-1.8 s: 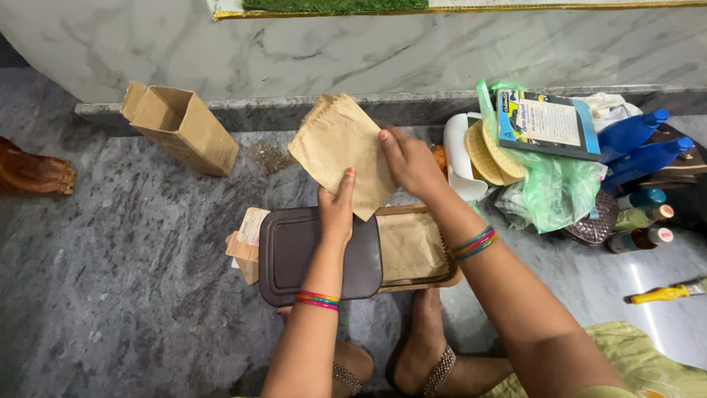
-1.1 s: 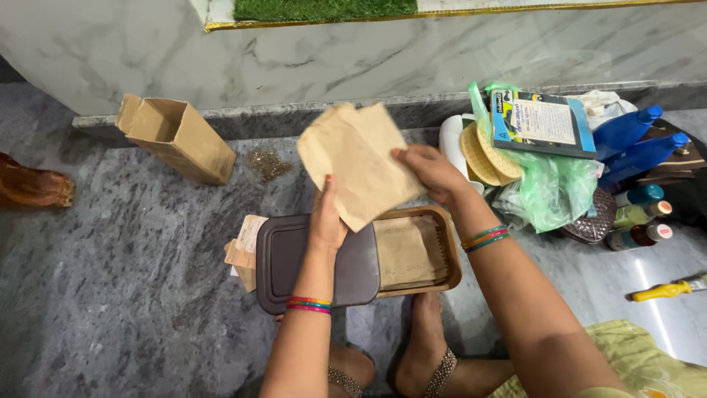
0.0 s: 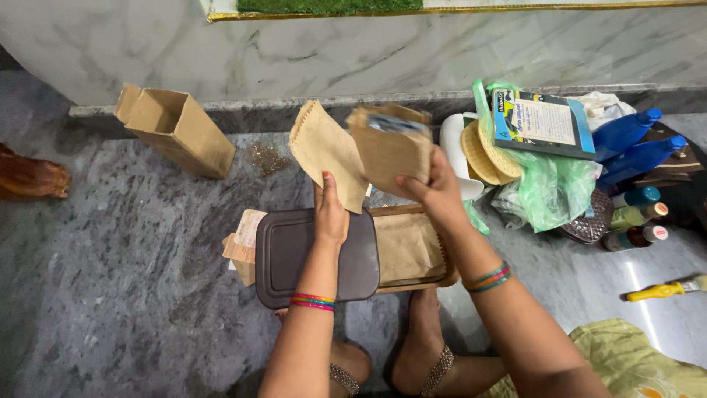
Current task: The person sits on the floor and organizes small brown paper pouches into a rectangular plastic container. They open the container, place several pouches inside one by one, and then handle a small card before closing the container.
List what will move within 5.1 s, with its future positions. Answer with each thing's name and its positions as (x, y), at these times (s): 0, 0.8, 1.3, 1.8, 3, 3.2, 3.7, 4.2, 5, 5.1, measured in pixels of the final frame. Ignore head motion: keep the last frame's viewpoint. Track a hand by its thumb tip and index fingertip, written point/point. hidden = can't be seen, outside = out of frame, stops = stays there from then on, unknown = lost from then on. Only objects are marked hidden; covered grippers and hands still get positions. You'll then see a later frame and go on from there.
brown paper pouch: (392, 149) (428, 213) (415, 242) (396, 245) (400, 272) (400, 272) (400, 272) hidden hidden hidden
brown paper pouch: (327, 153) (333, 159) (332, 160) (333, 160) (390, 197) (422, 215) (426, 230) (427, 242) (433, 247) (434, 245)
left hand: (325, 175)/(327, 159) (325, 177)/(325, 161) (321, 178)/(325, 161) (322, 178)/(323, 161) (359, 187)/(349, 159) (358, 187)/(342, 158) stops
right hand: (401, 182)/(409, 149) (443, 212)/(457, 184) (448, 248)/(456, 220) (403, 270)/(393, 242) (406, 183)/(420, 139) (438, 200)/(447, 172) (446, 223)/(458, 214) (450, 254)/(487, 201) (379, 273)/(373, 236) (379, 275)/(372, 234)

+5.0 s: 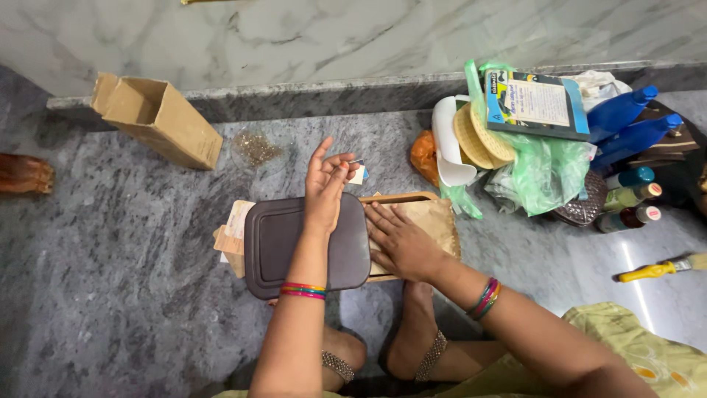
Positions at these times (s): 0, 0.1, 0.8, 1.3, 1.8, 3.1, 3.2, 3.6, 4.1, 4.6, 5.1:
brown paper pouch: (425, 230) (427, 228) (401, 236) (396, 238) (405, 236) stops
dark brown plastic container: (307, 245) (307, 245) (307, 245) (307, 245) (307, 245) (324, 239) (324, 238) (320, 240) (321, 240) (324, 240) (320, 237)
tan plastic drawer tray: (409, 237) (409, 237) (409, 237) (409, 237) (442, 240) hidden hidden hidden hidden hidden hidden
left hand: (344, 167)/(331, 140) (344, 168)/(331, 140) (343, 168)/(331, 140) (344, 167)/(333, 140) (365, 188)/(354, 158) (298, 231)/(256, 208) (298, 232)/(257, 211) (258, 228)/(236, 220) (249, 230)/(266, 226) (254, 223)/(239, 215) (340, 247)/(315, 205)
right hand: (372, 258)/(364, 221) (371, 259)/(363, 218) (378, 266)/(369, 224) (389, 262)/(377, 218) (424, 210)/(435, 178) (391, 196)/(366, 193) (392, 197)/(365, 195) (414, 200)/(392, 207) (395, 209)/(363, 214) (397, 203)/(380, 199) (335, 278)/(332, 226)

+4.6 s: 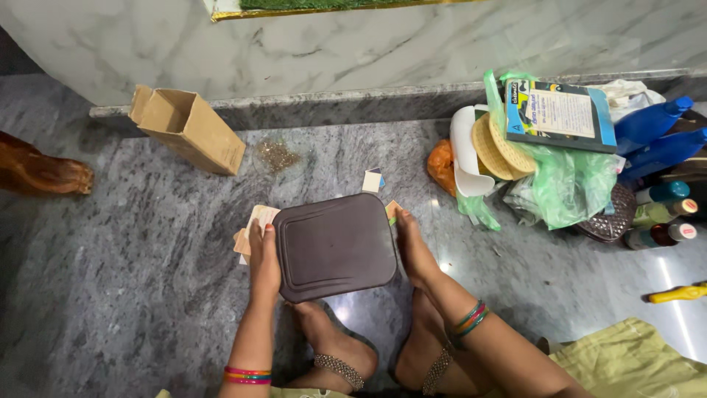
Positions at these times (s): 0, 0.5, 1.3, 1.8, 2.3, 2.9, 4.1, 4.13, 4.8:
dark brown plastic container: (335, 245) (329, 242) (330, 241) (329, 241) (329, 240) (330, 241) (311, 244) (311, 245) (304, 249)
left hand: (268, 226)/(255, 217) (349, 253)/(326, 211) (350, 245)/(326, 210) (350, 245)/(325, 210) (349, 244)/(326, 209) (350, 244)/(326, 209) (325, 243)/(309, 210) (322, 244)/(309, 211) (312, 242)/(305, 214)
right hand: (408, 212)/(392, 206) (342, 283)/(342, 232) (371, 233)/(390, 190) (358, 251)/(357, 214) (359, 250)/(356, 213) (377, 232)/(382, 200) (411, 239)/(412, 232) (410, 243)/(411, 235) (401, 215)/(392, 199)

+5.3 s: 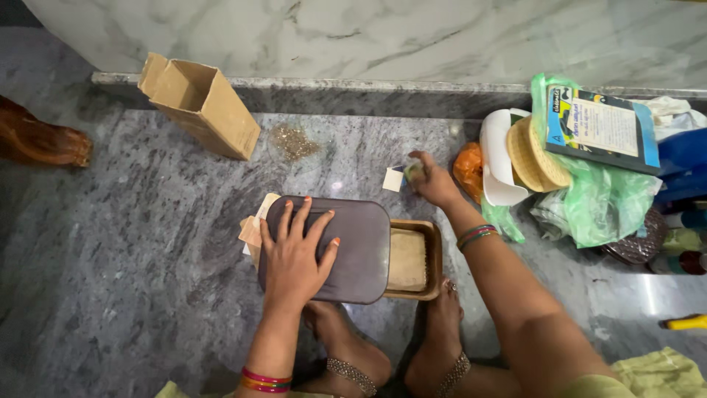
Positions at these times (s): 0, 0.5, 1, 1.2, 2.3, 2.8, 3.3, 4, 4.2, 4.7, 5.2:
dark brown plastic container: (325, 249) (324, 248) (324, 248) (324, 247) (345, 245) stops
small blue passport photos: (393, 179) (394, 179) (442, 165) (452, 181) (514, 252) (488, 240) (497, 239) (496, 234) (499, 232) (506, 245) (503, 247)
left hand: (336, 241)/(329, 213) (336, 242)/(329, 212) (334, 240)/(327, 211) (335, 239)/(327, 209) (491, 254)/(489, 240) (471, 243)/(467, 229) (477, 242)/(474, 231) (469, 237)/(467, 223) (460, 238)/(460, 224) (476, 244)/(479, 231) (479, 238)/(486, 227)
right hand: (417, 182)/(414, 163) (394, 186)/(404, 167) (435, 173)/(441, 171) (446, 197)/(449, 197) (513, 256)/(517, 251) (520, 243)/(523, 228) (497, 240)/(491, 234) (513, 227)/(504, 230) (523, 224)/(515, 227) (521, 233)/(527, 232) (511, 239)/(498, 238)

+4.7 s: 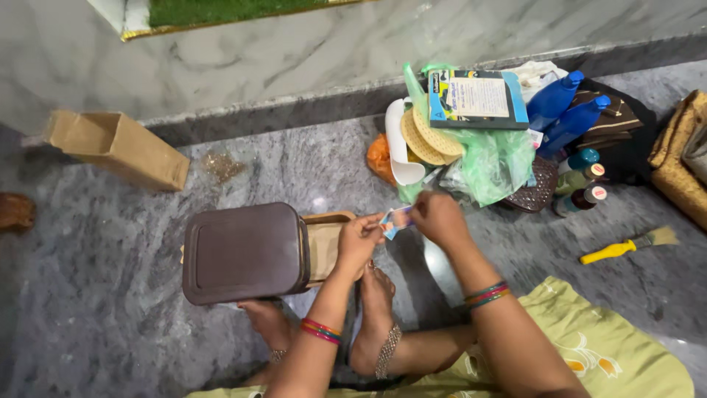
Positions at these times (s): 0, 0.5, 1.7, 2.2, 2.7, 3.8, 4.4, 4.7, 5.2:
left hand: (382, 226)/(384, 214) (379, 220)/(384, 208) (387, 206)/(390, 223) (391, 211)/(391, 220) (404, 220)/(399, 226) (396, 209)/(388, 214) (376, 204)/(380, 199) (376, 203)/(371, 189) (389, 205)/(378, 186)
right hand: (415, 207)/(421, 205) (409, 214)/(399, 216) (400, 220)/(402, 231) (398, 218)/(400, 222) (405, 209)/(407, 224) (405, 223)/(404, 228) (412, 217)/(408, 223) stops

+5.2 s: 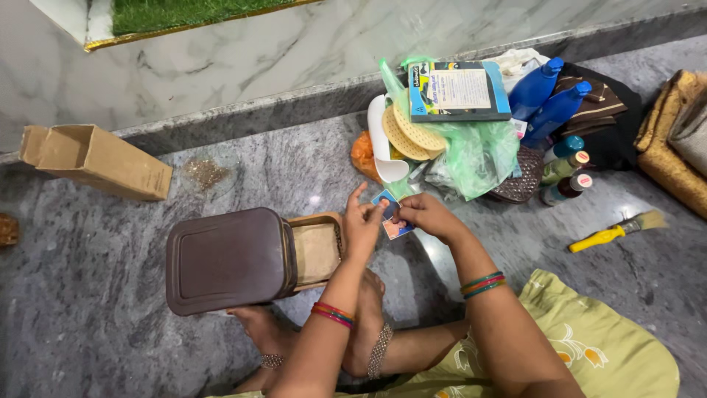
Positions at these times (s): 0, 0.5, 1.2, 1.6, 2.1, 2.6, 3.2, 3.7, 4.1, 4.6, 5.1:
small blue passport photos: (392, 214) (397, 216) (394, 215) (387, 219) (377, 217) (378, 217) (377, 217) (380, 219) (377, 220) (372, 216) (364, 209)
small green and orange card: hidden hidden hidden hidden (400, 205) (403, 212) (402, 204) (394, 213) (395, 222) (392, 218) (382, 216)
left hand: (376, 204)/(365, 185) (393, 220)/(389, 220) (393, 221)/(387, 221) (379, 212)/(377, 218) (375, 211)/(376, 213) (375, 213)/(376, 216) (375, 213)/(376, 214) (379, 210)/(375, 217) (381, 212)/(375, 217) (377, 209)/(372, 214) (368, 206)/(365, 211)
right hand: (398, 214)/(396, 223) (395, 220)/(396, 212) (393, 215)/(405, 222) (391, 212)/(396, 225) (401, 199)/(395, 193) (402, 200)/(393, 198) (393, 214)/(395, 199) (388, 211)/(389, 208) (387, 204)/(399, 214) (389, 211)/(391, 199) (388, 224)/(383, 202)

